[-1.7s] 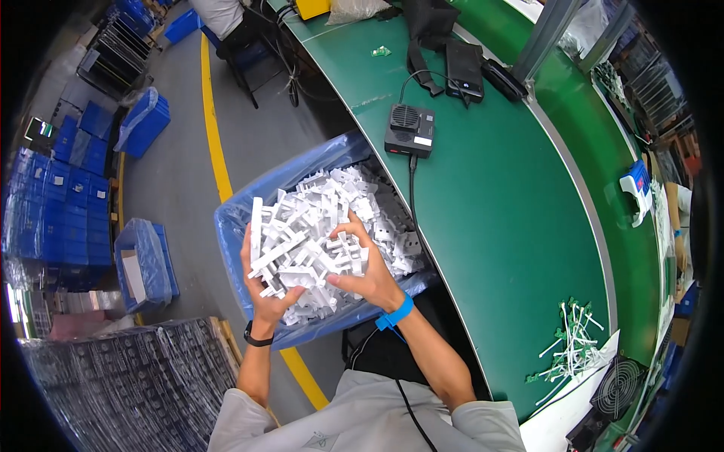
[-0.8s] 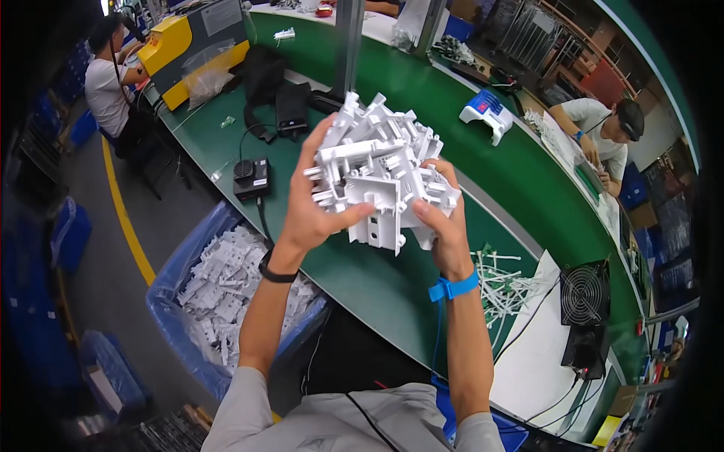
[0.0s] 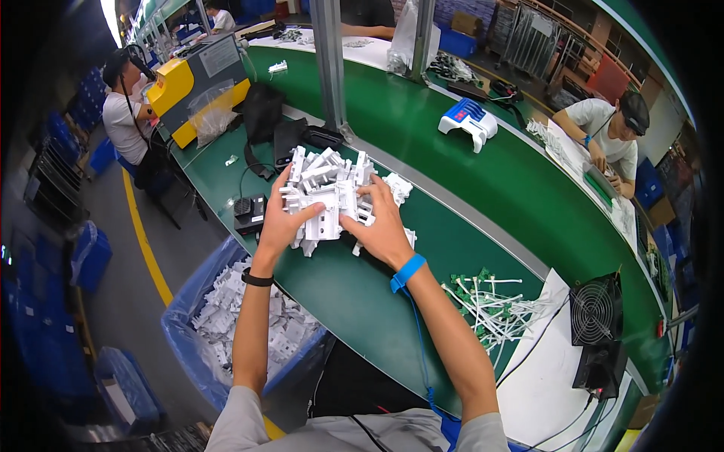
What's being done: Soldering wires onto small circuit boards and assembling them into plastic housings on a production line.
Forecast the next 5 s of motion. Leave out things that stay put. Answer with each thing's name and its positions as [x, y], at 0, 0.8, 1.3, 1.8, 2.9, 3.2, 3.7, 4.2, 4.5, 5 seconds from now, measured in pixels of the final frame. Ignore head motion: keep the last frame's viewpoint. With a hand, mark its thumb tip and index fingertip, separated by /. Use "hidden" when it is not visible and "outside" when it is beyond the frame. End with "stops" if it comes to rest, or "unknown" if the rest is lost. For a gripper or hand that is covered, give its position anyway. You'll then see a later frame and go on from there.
large bunch of white plastic housings: [334, 198] [341, 203] [345, 209] stops
left hand: [320, 206]/[293, 167] [317, 195]/[270, 164] [300, 218]/[263, 186] [232, 326]/[217, 327] [250, 350]/[245, 358] [254, 352]/[248, 357] [248, 353]/[241, 359] [261, 384]/[236, 359] [264, 389]/[238, 354] [257, 380]/[239, 353]
right hand: [340, 219]/[360, 192] [381, 211]/[400, 187] [386, 223]/[406, 197] [246, 352]/[252, 333] [265, 353]/[269, 334] [263, 364]/[268, 338] [273, 363]/[270, 337] [264, 350]/[265, 326] [262, 349]/[267, 322] [287, 372]/[269, 323]

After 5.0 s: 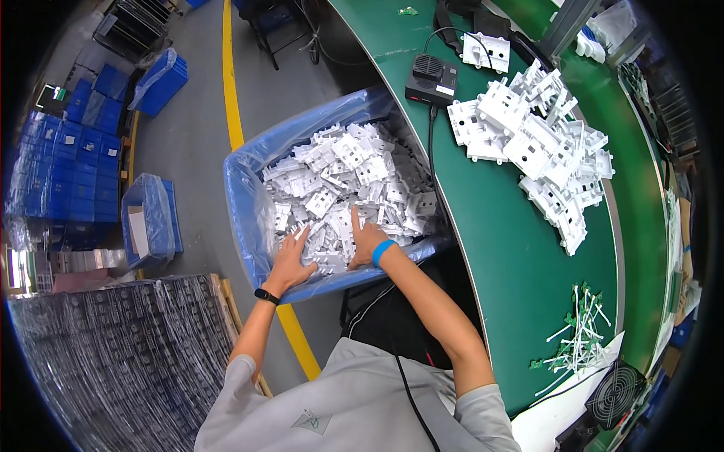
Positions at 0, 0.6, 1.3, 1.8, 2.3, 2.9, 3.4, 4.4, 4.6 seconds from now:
handful of white plastic housings: hidden hidden hidden hidden hidden [340, 223] [338, 219] [355, 176] [357, 175]
handful of white plastic housings: hidden hidden hidden hidden hidden [324, 248] [322, 243] [330, 234] [333, 232]
left hand: [312, 264]/[306, 227] [313, 271]/[312, 227] [310, 271]/[316, 224] [309, 271]/[321, 234] [316, 269]/[323, 224] [320, 269]/[325, 232] [323, 264]/[322, 230] [332, 259]/[328, 223] [336, 259]/[335, 225]
right hand: [350, 269]/[356, 206] [352, 249]/[359, 202] [352, 265]/[351, 200] [355, 254]/[357, 198] [353, 255]/[359, 198] [352, 258]/[354, 209] [348, 251]/[351, 203] [360, 209]/[374, 163] [361, 207]/[376, 162]

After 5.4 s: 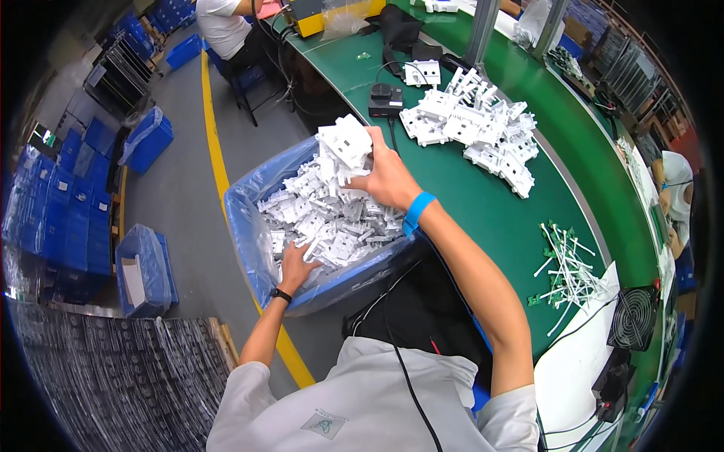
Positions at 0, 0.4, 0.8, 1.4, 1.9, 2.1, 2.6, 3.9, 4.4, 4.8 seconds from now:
handful of white plastic housings: [344, 150] [368, 106] [438, 91] [521, 92] [471, 94] [466, 97] [486, 111] stops
handful of white plastic housings: [317, 243] [295, 223] [314, 185] [474, 162] [479, 162] [479, 158] [477, 164] stops
white plastic housing: hidden hidden hidden hidden hidden hidden hidden [585, 201] [540, 250] [561, 244]
small green circuit board with white wire: hidden hidden hidden hidden hidden hidden hidden [542, 303] [537, 303] [612, 286]
left hand: [318, 263]/[308, 243] [296, 244]/[282, 232] [314, 207]/[303, 189] [478, 187]/[464, 156] [493, 185]/[470, 149] [491, 171]/[457, 129] [485, 179]/[445, 125] [559, 220]/[560, 185] [554, 231]/[553, 232] [565, 249]/[570, 225]
right hand: [343, 182]/[360, 131] [359, 152]/[388, 91] [435, 132]/[463, 71] [520, 117]/[545, 82] [494, 118]/[502, 76] [494, 130]/[499, 75] [518, 138]/[528, 102] [582, 205]/[583, 199] [532, 308]/[534, 296] [599, 287]/[599, 280]

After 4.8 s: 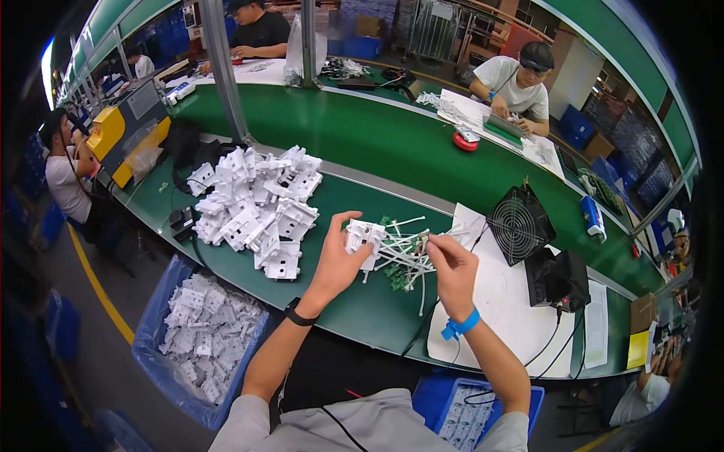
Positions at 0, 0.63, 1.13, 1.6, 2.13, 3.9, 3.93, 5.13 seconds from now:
white plastic housing: [364, 243] [392, 238] [414, 222] [470, 257] [484, 283] [479, 271] stops
small green circuit board with white wire: [424, 243] [419, 226] [435, 213] [487, 247] [497, 281] [490, 269] stops
black soldering iron: [572, 282] [572, 282] [572, 282] [572, 282] [564, 288] [527, 297] stops
left hand: [370, 243]/[363, 222] [403, 248]/[407, 234] [423, 217]/[423, 197] [478, 255]/[476, 230] [489, 287]/[489, 268] [471, 285]/[484, 269] stops
right hand: [426, 248]/[423, 242] [421, 242]/[422, 241] [434, 232]/[442, 223] [526, 283]/[526, 286] [555, 271]/[555, 272] [523, 285]/[527, 289] stops

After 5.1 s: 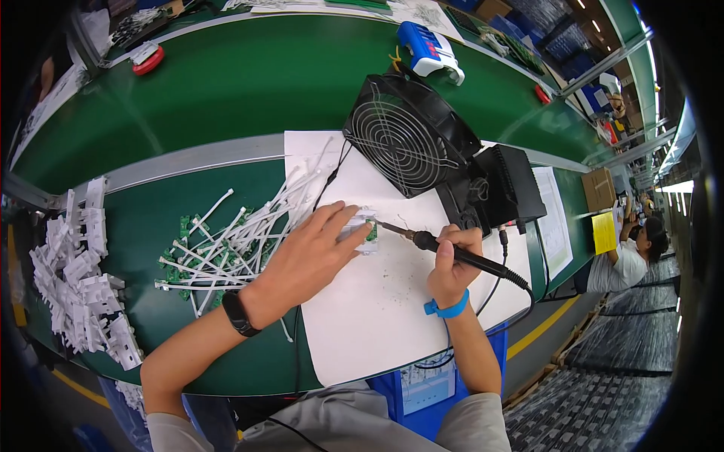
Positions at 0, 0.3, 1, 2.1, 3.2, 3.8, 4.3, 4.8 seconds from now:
white plastic housing: [361, 231] [356, 223] [359, 216] [369, 222] stops
small green circuit board with white wire: [372, 231] [369, 223] [377, 217] [382, 211] [375, 206] stops
black soldering iron: [450, 251] [465, 249] [476, 241] [450, 251] [420, 244] [426, 244] [420, 244] [471, 250]
left hand: [351, 254]/[365, 226] [344, 244]/[359, 220] [330, 234]/[357, 213] [359, 258]/[366, 228] [367, 260]/[362, 231] stops
right hand: [437, 237]/[444, 240] [454, 236]/[456, 241] [428, 234]/[431, 235] [432, 240]/[445, 245] [428, 237]/[439, 245] [448, 237]/[456, 251] [447, 237]/[456, 252] [510, 242]/[504, 257]

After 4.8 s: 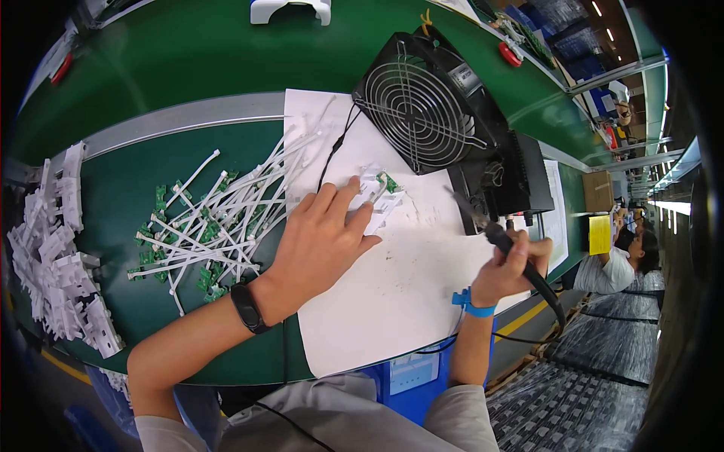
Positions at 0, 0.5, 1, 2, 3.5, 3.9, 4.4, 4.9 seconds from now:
white plastic housing: [376, 197] [377, 198] [380, 204] [127, 59] [25, 137] stops
black soldering iron: [509, 246] [545, 207] [549, 224] [539, 243] stops
white plastic housing: hidden hidden hidden hidden [76, 250] [67, 243] [90, 257] [131, 274]
small green circuit board with white wire: hidden hidden hidden hidden [155, 197] [128, 178] [91, 210] [125, 248]
left hand: [370, 242]/[362, 208] [370, 238]/[364, 207] [372, 228]/[367, 201] [152, 64]/[112, 48] [82, 258]/[75, 208] [76, 255]/[64, 225] [67, 232]/[81, 215] [100, 200]/[151, 283]
right hand: [527, 235]/[516, 250] [531, 175]/[527, 193] [512, 167]/[513, 169] [512, 197]/[513, 180] [156, 186]/[167, 177] [128, 188]/[133, 178] [94, 222]/[105, 213] [155, 278]/[138, 274]

